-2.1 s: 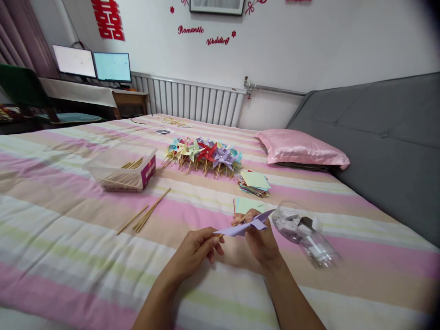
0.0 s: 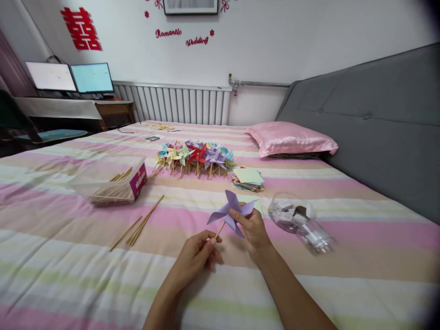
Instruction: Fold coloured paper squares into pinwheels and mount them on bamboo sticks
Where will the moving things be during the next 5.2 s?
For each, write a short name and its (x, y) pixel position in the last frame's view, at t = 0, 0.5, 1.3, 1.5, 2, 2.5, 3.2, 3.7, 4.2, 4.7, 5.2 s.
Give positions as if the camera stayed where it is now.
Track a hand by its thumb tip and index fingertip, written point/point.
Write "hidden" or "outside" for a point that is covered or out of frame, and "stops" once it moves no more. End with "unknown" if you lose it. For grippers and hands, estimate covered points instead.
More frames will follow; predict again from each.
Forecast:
purple paper pinwheel on a bamboo stick: (230, 214) (225, 217) (218, 226) (220, 226) (220, 224) (223, 218) (235, 206) (220, 197) (219, 197) (230, 200) (236, 203)
left hand: (219, 237)/(221, 243) (201, 233)/(203, 248) (197, 245)/(209, 255) (199, 239)/(211, 249) (199, 236)/(210, 246) (201, 230)/(210, 243) (221, 234)/(224, 240) (216, 228)/(218, 234) (212, 228)/(214, 232) (213, 229)/(213, 225) (216, 232)/(218, 227)
right hand: (229, 210)/(230, 207) (224, 214)/(226, 212) (213, 226)/(216, 224) (214, 225)/(216, 222) (214, 224)/(214, 221) (221, 217)/(221, 214) (236, 204)/(234, 200) (231, 209)/(232, 202) (240, 202)/(242, 196) stops

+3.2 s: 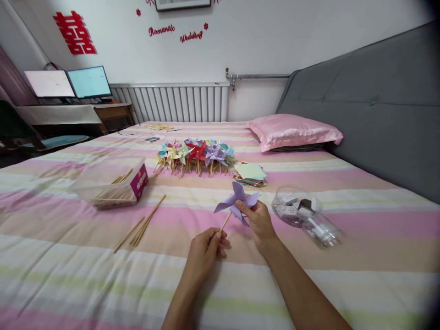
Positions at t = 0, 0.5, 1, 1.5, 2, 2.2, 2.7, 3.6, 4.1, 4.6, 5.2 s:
purple paper pinwheel on a bamboo stick: (236, 203) (220, 194) (220, 194) (232, 197) (238, 199) (239, 200) (240, 200) (225, 195) (232, 197) (223, 193) (240, 202)
left hand: (223, 231)/(226, 237) (218, 226)/(220, 232) (214, 226)/(216, 229) (214, 227)/(215, 223) (218, 229)/(220, 224) (218, 230)/(220, 224) (218, 232)/(221, 224) (224, 228)/(226, 232) (228, 230)/(230, 237) (223, 227)/(225, 230) (229, 233)/(231, 240)
right hand: (237, 201)/(236, 196) (232, 205)/(233, 198) (241, 198)/(243, 192) (244, 199)/(245, 189) (243, 201)/(244, 190) (244, 202)/(243, 192) (246, 205)/(243, 195) (243, 197)/(241, 194) (243, 198)/(241, 196) (244, 196)/(241, 196) (240, 201)/(239, 198)

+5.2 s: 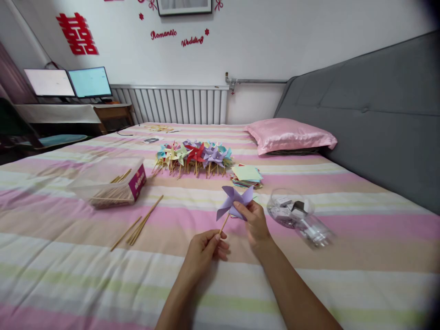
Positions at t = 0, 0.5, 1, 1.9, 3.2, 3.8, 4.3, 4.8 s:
purple paper pinwheel on a bamboo stick: (234, 203) (233, 202) (235, 204) (188, 197) (190, 156) stops
left hand: (224, 232)/(225, 239) (223, 232)/(225, 238) (223, 235)/(226, 241) (187, 230)/(195, 232) (173, 239)/(180, 236) (172, 239)/(179, 237) (184, 231)/(184, 231) (200, 225)/(198, 224)
right hand: (235, 202)/(235, 199) (234, 202)/(234, 202) (234, 204)/(235, 204) (188, 228)/(189, 225) (184, 173)/(189, 172) (182, 175)/(184, 176) (224, 196)/(221, 191) (239, 207)/(240, 199)

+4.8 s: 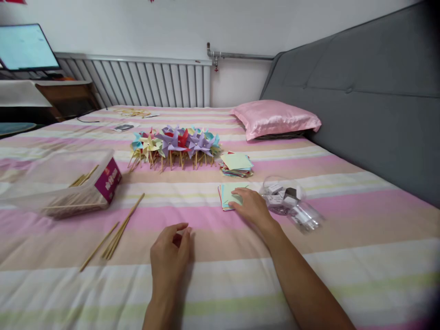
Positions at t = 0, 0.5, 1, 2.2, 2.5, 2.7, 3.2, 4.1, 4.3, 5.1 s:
light green paper square: (232, 194) (233, 195) (234, 191) (199, 240) (203, 247) (203, 248) (203, 250) (206, 247) (205, 248) (196, 240)
left hand: (190, 229)/(187, 227) (191, 230)/(190, 229) (194, 230)/(193, 228) (196, 233)/(197, 226) (198, 237)/(202, 230) (201, 237)/(204, 232) (201, 237)/(206, 235) (211, 243)/(207, 236) (211, 244)/(207, 237) (201, 235)/(196, 229)
right hand: (231, 202)/(232, 193) (235, 206)/(233, 195) (242, 193)/(236, 193) (213, 233)/(210, 242) (219, 244)/(214, 247) (218, 249)/(216, 250) (211, 248)/(219, 249) (211, 244)/(222, 245) (212, 244)/(221, 245) (202, 238)/(200, 212)

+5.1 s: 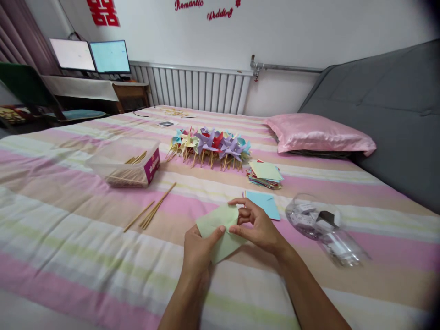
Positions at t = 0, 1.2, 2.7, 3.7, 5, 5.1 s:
light green paper square: (221, 230) (225, 230) (210, 227) (212, 223) (227, 227) (230, 231)
left hand: (228, 226)/(222, 220) (229, 225)/(225, 225) (214, 220)/(213, 218) (220, 219)/(214, 219) (220, 218)/(226, 221) (223, 219)/(230, 224)
right hand: (229, 229)/(229, 206) (231, 222)/(232, 195) (221, 239)/(218, 239) (222, 223)/(225, 227) (232, 220)/(234, 201) (234, 224)/(233, 202)

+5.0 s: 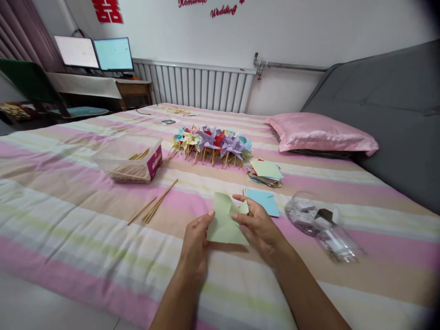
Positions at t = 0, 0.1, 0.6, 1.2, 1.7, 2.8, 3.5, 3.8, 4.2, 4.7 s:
light green paper square: (226, 221) (229, 224) (229, 230) (225, 228) (223, 229) (223, 231) (211, 221) (210, 220) (210, 218) (215, 215)
left hand: (220, 211)/(226, 215) (223, 213)/(229, 218) (233, 224)/(230, 225) (231, 221)/(227, 222) (226, 220)/(224, 222) (228, 223)/(225, 223) (213, 212)/(209, 209) (209, 212)/(206, 209) (212, 212)/(209, 211) (217, 213)/(213, 211)
right hand: (231, 214)/(233, 196) (233, 218)/(233, 198) (229, 224)/(228, 201) (227, 220)/(232, 195) (228, 219)/(229, 219) (227, 220)/(226, 209) (235, 221)/(231, 218) (225, 235)/(213, 229) (218, 231)/(216, 231) (220, 217)/(220, 221)

